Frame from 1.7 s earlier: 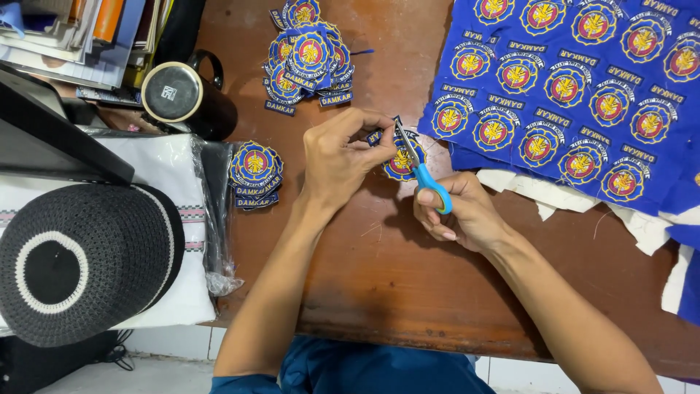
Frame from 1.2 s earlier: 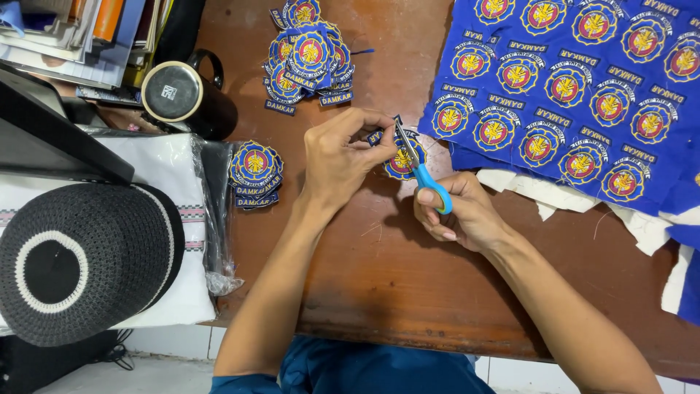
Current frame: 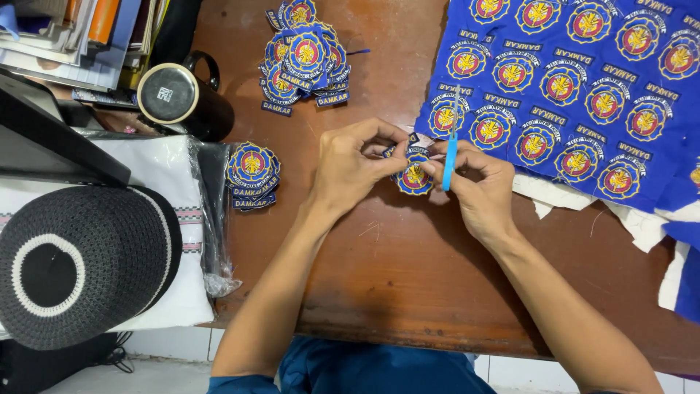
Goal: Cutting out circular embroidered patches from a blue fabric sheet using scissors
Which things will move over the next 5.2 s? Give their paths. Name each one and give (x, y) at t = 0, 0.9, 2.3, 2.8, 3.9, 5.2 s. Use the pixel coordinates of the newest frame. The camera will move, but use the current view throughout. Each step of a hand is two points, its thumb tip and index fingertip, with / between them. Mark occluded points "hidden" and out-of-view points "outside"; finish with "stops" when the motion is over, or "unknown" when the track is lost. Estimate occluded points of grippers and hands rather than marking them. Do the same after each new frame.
blue-handled scissors: (453, 142) (454, 145) (442, 161) (484, 133) (449, 157) (419, 175)
round embroidered DAMKAR patch: (412, 171) (414, 172) (395, 146) (426, 157) (393, 171) (380, 165)
left hand: (410, 149)/(403, 139) (421, 152)/(419, 136) (402, 136)/(409, 117) (419, 181)/(447, 142) (417, 163)/(412, 148) (400, 147)/(395, 138)
right hand: (424, 166)/(436, 180) (424, 166)/(440, 180) (431, 199)/(428, 215) (454, 163)/(451, 178) (420, 191)/(432, 191) (404, 211)/(424, 217)

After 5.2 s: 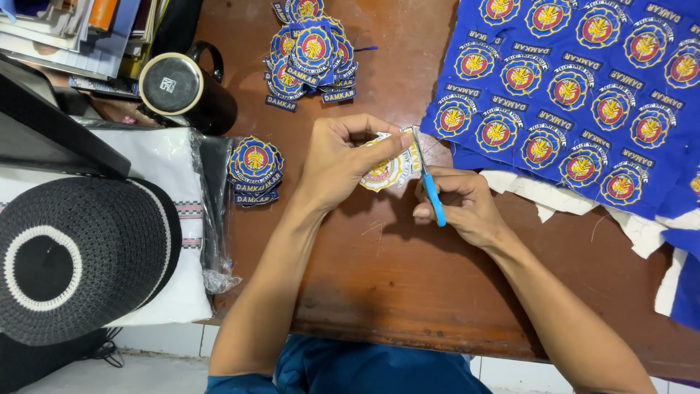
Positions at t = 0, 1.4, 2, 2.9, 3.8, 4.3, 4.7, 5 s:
blue-handled scissors: (427, 175) (427, 175) (427, 174) (437, 163) (456, 147) (469, 141) (479, 141) (485, 142)
round embroidered DAMKAR patch: (388, 164) (389, 167) (389, 166) (386, 155) (387, 144) (390, 152) (403, 162) (411, 157)
left hand: (410, 147)/(405, 137) (412, 146)/(407, 139) (411, 144)/(406, 137) (408, 137)/(402, 127) (408, 144)/(403, 107) (419, 165)/(418, 133) (424, 165)/(428, 159) (433, 158)/(430, 171)
right hand: (411, 211)/(430, 217) (412, 207)/(428, 218) (410, 206)/(434, 218) (419, 191)/(434, 211) (436, 172)/(444, 198) (438, 166)/(451, 184) (439, 161)/(445, 166) (445, 163)/(449, 154)

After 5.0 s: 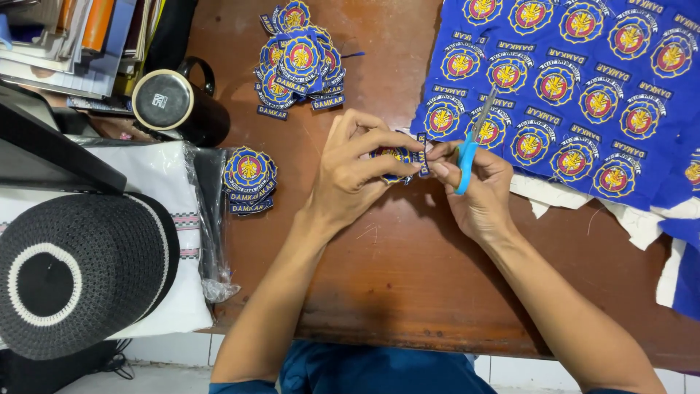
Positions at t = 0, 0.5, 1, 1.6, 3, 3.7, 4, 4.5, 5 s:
blue-handled scissors: (471, 141) (461, 144) (471, 134) (476, 139) (411, 174) stops
round embroidered DAMKAR patch: (398, 160) (402, 160) (415, 144) (441, 139) (396, 115) stops
left hand: (417, 160)/(414, 172) (421, 171)/(420, 135) (408, 157)/(411, 136) (414, 154)/(407, 130) (384, 136)/(378, 102) stops
right hand: (433, 164)/(437, 155) (425, 170)/(438, 166) (432, 163)/(434, 160) (434, 158)/(444, 162) (398, 211)/(422, 222) (399, 209)/(423, 221) stops

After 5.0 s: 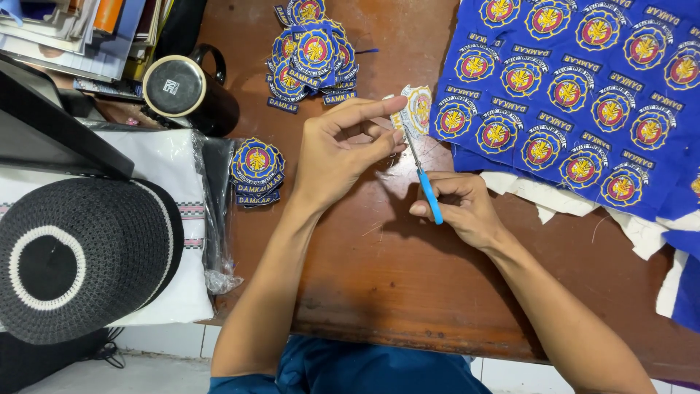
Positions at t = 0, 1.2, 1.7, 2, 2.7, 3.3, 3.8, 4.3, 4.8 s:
blue-handled scissors: (421, 172) (420, 171) (420, 170) (431, 168) (454, 158) (442, 166) (421, 177) (418, 173) (417, 170)
round embroidered DAMKAR patch: (412, 112) (411, 110) (410, 107) (407, 100) (410, 115) (396, 125) (409, 108) stops
left hand: (399, 135)/(397, 101) (400, 133)/(395, 100) (397, 131)/(393, 97) (391, 126)/(375, 83) (388, 116)/(386, 108) (388, 111)/(388, 101) (399, 128)/(391, 99) stops
right hand: (411, 205)/(436, 220) (408, 208)/(433, 223) (408, 203)/(434, 220) (412, 203)/(433, 220) (428, 186)/(442, 208) (418, 199)/(436, 216) (410, 214)/(434, 224) (408, 209)/(425, 223) (406, 206)/(426, 222)

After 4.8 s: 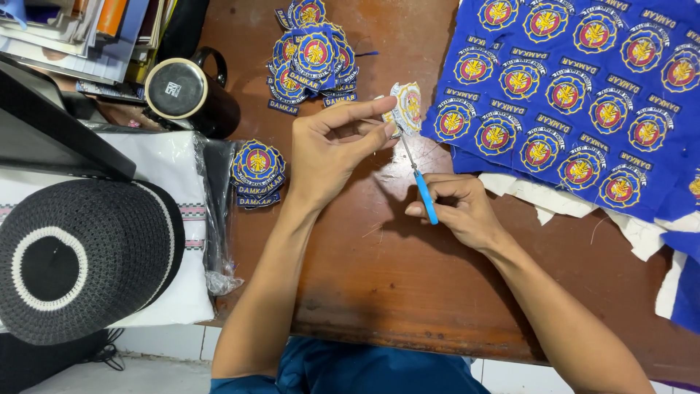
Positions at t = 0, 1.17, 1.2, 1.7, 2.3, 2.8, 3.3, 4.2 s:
blue-handled scissors: (417, 172) (416, 172) (416, 172) (416, 173) (417, 171) (417, 171) (416, 175) (461, 153)
round embroidered DAMKAR patch: (404, 109) (403, 112) (403, 112) (406, 113) (406, 114) (405, 115) (399, 111) (409, 131)
left hand: (396, 130)/(388, 101) (394, 132)/(387, 102) (395, 131)/(388, 102) (394, 134)/(390, 104) (395, 134)/(388, 104) (394, 135)/(389, 104) (382, 124)/(385, 96) (386, 128)/(383, 118)
right hand: (406, 207)/(425, 223) (404, 206)/(425, 222) (404, 206)/(425, 222) (405, 207)/(424, 223) (403, 205)/(426, 222) (402, 206)/(425, 222) (405, 211)/(425, 226) (435, 179)/(447, 202)

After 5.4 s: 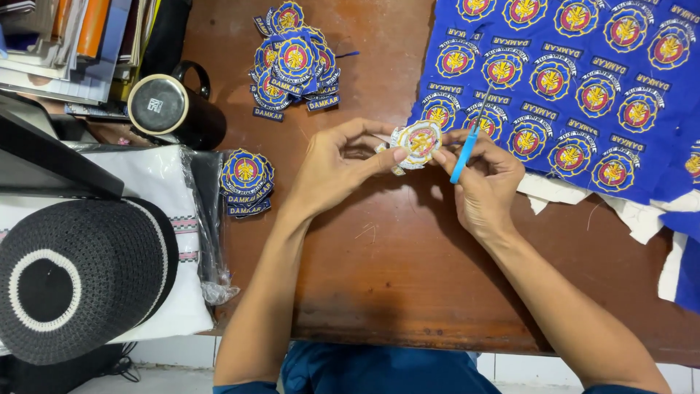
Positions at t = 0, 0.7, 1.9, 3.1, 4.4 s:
blue-handled scissors: (472, 136) (441, 154) (449, 145) (442, 153) (404, 180)
round embroidered DAMKAR patch: (416, 143) (389, 117) (394, 148) (390, 127) (396, 115)
left hand: (403, 156)/(395, 133) (388, 138)/(378, 119) (381, 139)/(382, 129) (357, 130)/(368, 109) (376, 131)/(358, 88)
right hand: (432, 152)/(449, 164) (420, 185)/(428, 202) (430, 177)/(432, 199) (425, 186)/(430, 207) (392, 218)/(416, 225)

